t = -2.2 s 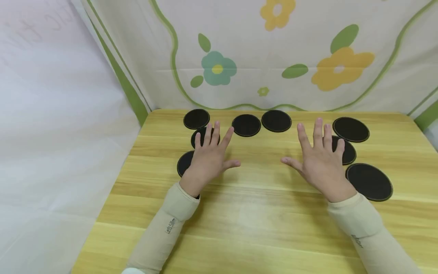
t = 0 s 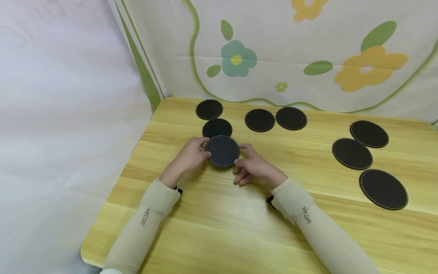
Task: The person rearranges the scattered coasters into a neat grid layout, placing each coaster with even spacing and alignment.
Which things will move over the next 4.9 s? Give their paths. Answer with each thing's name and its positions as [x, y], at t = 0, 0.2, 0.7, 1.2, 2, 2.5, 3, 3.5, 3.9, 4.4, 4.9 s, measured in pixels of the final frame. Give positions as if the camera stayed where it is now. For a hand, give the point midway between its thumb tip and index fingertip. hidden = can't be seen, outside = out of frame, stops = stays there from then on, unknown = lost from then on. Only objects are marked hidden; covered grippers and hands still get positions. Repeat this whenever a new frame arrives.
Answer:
round black coaster: [222, 151] [231, 142] [241, 146] [238, 155] [234, 157] stops
round dark teal-black coaster: [217, 130] [217, 130] [217, 130] [217, 130] [217, 130] [217, 130] [217, 130] [218, 131] [220, 128] [225, 122] [235, 125]
left hand: [210, 147] [218, 136] [227, 140] [227, 151] [223, 151] [219, 150] [202, 135] [205, 128] [208, 131] [212, 122] [222, 121]
right hand: [236, 154] [246, 143] [254, 143] [249, 154] [244, 156] [243, 152] [242, 141] [231, 128] [232, 125] [236, 118] [245, 121]

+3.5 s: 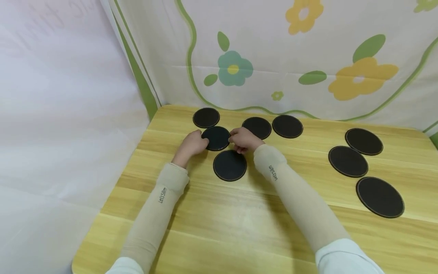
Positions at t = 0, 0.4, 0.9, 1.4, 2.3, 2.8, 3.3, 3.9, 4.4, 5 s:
round dark teal-black coaster: [216, 139] [217, 135] [222, 130] [232, 133] [259, 151] [259, 153] [259, 153] [258, 153] [263, 156] [270, 167]
left hand: [202, 135] [206, 138] [209, 129] [219, 129] [246, 146] [246, 147] [246, 147] [246, 147] [251, 151] [257, 162]
right hand: [229, 136] [229, 133] [233, 126] [242, 129] [270, 146] [270, 148] [269, 148] [269, 149] [275, 151] [282, 162]

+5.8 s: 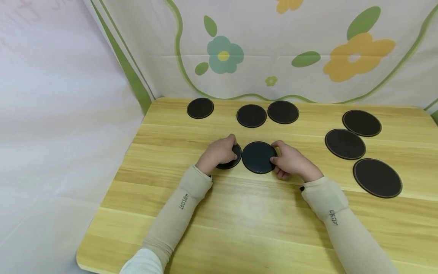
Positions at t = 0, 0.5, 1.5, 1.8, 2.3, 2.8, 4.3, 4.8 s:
left hand: [237, 151] [239, 148] [240, 144] [240, 145] [240, 144] [240, 143] [378, 184] [371, 184]

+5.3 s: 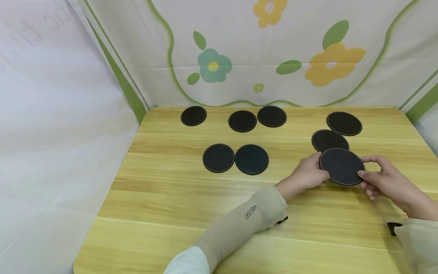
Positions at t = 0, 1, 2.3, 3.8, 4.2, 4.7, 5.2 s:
round black coaster: [342, 167] [294, 158] [291, 160] stops
right hand: [363, 166] [309, 156] [304, 157] [318, 151] [351, 147] [349, 149] [353, 142]

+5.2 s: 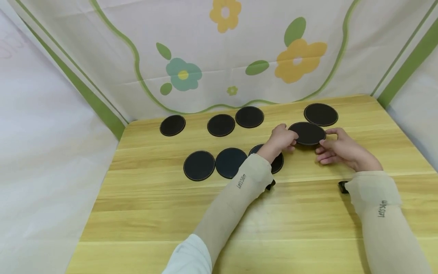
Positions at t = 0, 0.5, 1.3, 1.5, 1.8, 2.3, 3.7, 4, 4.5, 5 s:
round black coaster: [307, 133] [312, 130] [310, 140] [310, 143] [307, 151] [307, 155] [302, 157] stops
left hand: [294, 129] [297, 130] [298, 134] [296, 139] [294, 148] [293, 152] [284, 159] [286, 159] [291, 160] [266, 150]
right hand: [326, 136] [329, 128] [325, 134] [323, 137] [320, 144] [320, 148] [314, 150] [314, 150] [313, 149] [287, 147]

